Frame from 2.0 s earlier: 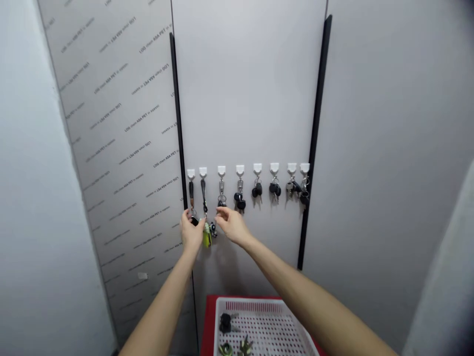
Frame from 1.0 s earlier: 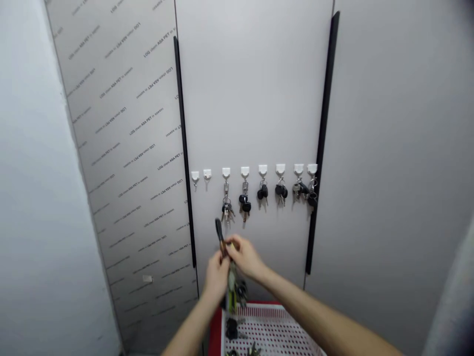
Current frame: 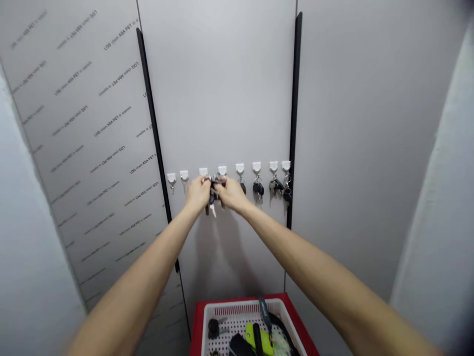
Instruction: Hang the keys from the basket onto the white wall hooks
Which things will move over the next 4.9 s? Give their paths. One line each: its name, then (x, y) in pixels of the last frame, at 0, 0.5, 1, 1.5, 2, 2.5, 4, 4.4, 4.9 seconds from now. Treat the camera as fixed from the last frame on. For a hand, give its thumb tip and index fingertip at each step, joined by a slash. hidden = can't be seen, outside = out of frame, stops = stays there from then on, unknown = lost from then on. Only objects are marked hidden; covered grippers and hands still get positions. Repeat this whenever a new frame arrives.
lanyard keychain with neon yellow tag: (261, 339) (261, 339) (261, 339) (261, 339) (261, 339) (261, 339) (271, 354) (261, 329) (242, 289)
small ring of black-headed keys: (242, 188) (242, 188) (249, 161) hidden hidden hidden hidden hidden hidden
small ring of black-headed keys: (258, 189) (258, 189) (259, 164) hidden hidden hidden hidden hidden hidden
bunch of black-headed keys: (276, 186) (276, 186) (276, 186) (276, 186) (278, 167) (264, 281) hidden hidden hidden
bunch of black-headed keys: (287, 193) (287, 193) (287, 193) (287, 193) (289, 167) (273, 293) hidden hidden hidden
left hand: (208, 185)/(214, 187) (243, 220)/(231, 209) (255, 164)/(255, 169) (264, 251)/(262, 246) (283, 172)/(282, 177) (263, 294)/(267, 297) (247, 341)/outside (248, 330)/(251, 320) (247, 329)/(246, 318)
right hand: (219, 189)/(214, 191) (261, 208)/(261, 198) (262, 170)/(256, 162) (286, 236)/(279, 225) (295, 173)/(292, 175) (282, 292)/(278, 295) (280, 345)/outside (267, 296)/(274, 310) (252, 270)/(253, 281)

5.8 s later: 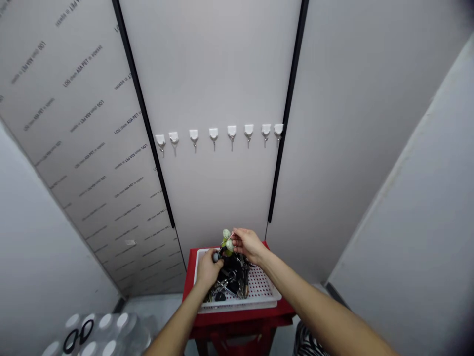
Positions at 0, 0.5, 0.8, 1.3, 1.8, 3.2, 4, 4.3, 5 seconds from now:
lanyard keychain with neon yellow tag: (227, 245) (238, 270) (250, 286) (240, 273) (210, 243) (164, 189) (168, 201) stops
black car fob with leather strap: (227, 277) (227, 277) (227, 277) (227, 277) (227, 277) (227, 277) (227, 277) (221, 265) (211, 243)
left hand: (220, 260)/(219, 253) (226, 272)/(230, 263) (231, 300)/(232, 287) (217, 249)/(218, 244) (208, 211)/(207, 203) (158, 147)/(157, 150) (215, 250)/(218, 247) (224, 284)/(225, 270) (209, 239)/(206, 234)
right hand: (234, 229)/(233, 236) (234, 240)/(230, 241) (225, 272)/(228, 264) (226, 247)/(225, 252) (212, 208)/(212, 211) (167, 155)/(165, 154) (238, 250)/(232, 251) (240, 286)/(235, 277) (223, 269)/(218, 268)

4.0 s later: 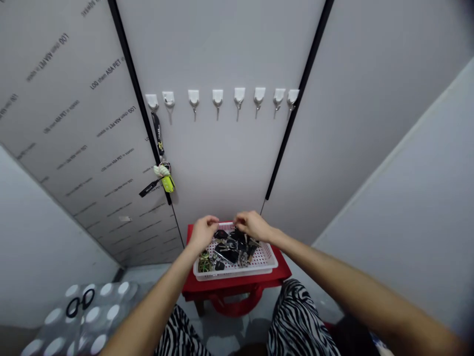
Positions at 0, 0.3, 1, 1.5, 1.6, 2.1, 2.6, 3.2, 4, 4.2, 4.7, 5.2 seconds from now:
black car fob with leather strap: (227, 253) (223, 243) (213, 218) (212, 224) (224, 216) (209, 204) (168, 147) (173, 158) (180, 160) stops
left hand: (217, 225)/(220, 223) (225, 256)/(225, 244) (213, 215)/(209, 210) (206, 219)/(205, 213) (218, 217)/(219, 209) (211, 195)/(211, 194) (165, 111)/(166, 116) (171, 136)/(170, 134) (218, 243)/(223, 232) (219, 243)/(223, 232) (219, 247)/(224, 245) (219, 253)/(223, 251)
right hand: (240, 226)/(234, 226) (241, 258)/(236, 249) (226, 243)/(221, 242) (236, 210)/(234, 209) (230, 209)/(228, 208) (208, 189)/(210, 186) (165, 104)/(170, 106) (174, 128)/(176, 128) (248, 235)/(243, 234) (244, 230)/(243, 225) (256, 236)/(250, 240) (243, 241)/(239, 237)

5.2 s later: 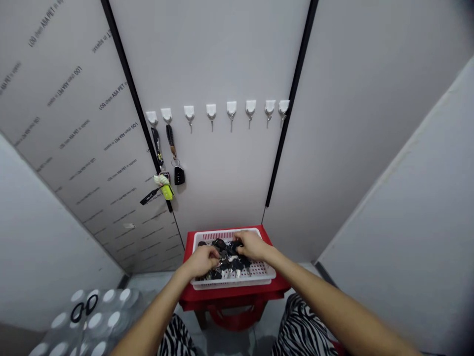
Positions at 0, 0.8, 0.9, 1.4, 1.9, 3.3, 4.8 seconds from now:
dark round-headed keys on metal clip: hidden hidden hidden hidden hidden (215, 211) (176, 137)
left hand: (215, 261)/(219, 259) (235, 246)/(238, 246) (232, 241)/(235, 244) (221, 226)/(222, 229) (214, 240)/(215, 242) (217, 208)/(220, 205) (185, 152)/(187, 140)
right hand: (239, 249)/(236, 245) (245, 233)/(246, 229) (244, 232)/(243, 227) (232, 235)/(230, 232) (232, 237)/(232, 240) (214, 193)/(217, 195) (189, 133)/(187, 130)

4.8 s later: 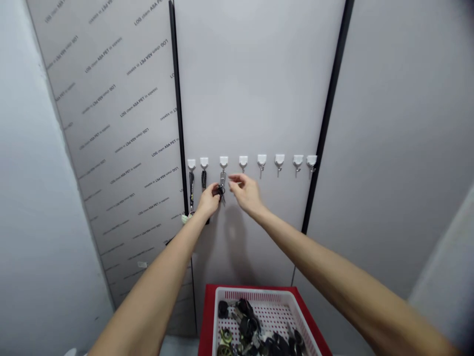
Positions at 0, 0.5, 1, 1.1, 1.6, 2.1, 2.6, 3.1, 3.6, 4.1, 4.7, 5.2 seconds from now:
silver and black keys on metal clip: hidden hidden hidden hidden hidden hidden (254, 309) (252, 315) (264, 300) (269, 284) (264, 281) (259, 278)
dark round-headed keys on metal clip: (220, 189) (234, 195) (231, 193) (227, 195) stops
left hand: (219, 197)/(221, 185) (234, 193)/(230, 193) unknown

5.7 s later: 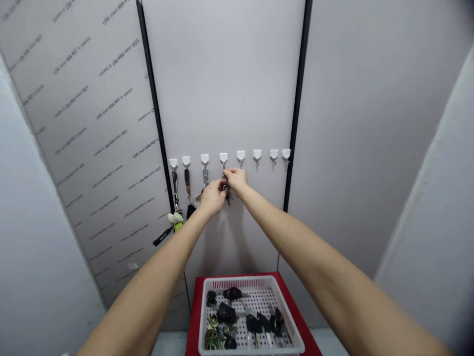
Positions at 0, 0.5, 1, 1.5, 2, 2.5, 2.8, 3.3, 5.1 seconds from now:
small ring of black-headed keys: (233, 294) (233, 294) (231, 298) (237, 273) (243, 187) (242, 179) stops
small ring of black-headed keys: (227, 313) (227, 313) (227, 313) (227, 313) (227, 313) (227, 313) (227, 313) (227, 316) (260, 178)
left hand: (223, 194)/(226, 184) (222, 264)/(225, 255) (223, 311)/(230, 307) (235, 277)/(234, 269) (242, 198)/(239, 186) (234, 200)/(233, 190) (221, 285)/(225, 277) (221, 315)/(225, 319) unknown
right hand: (223, 172)/(221, 174) (238, 249)/(233, 245) (236, 298)/(228, 295) (240, 262)/(237, 264) (248, 178)/(248, 179) (249, 172)/(247, 172) (244, 257)/(238, 254) (233, 320)/(228, 315) (267, 210)/(262, 206)

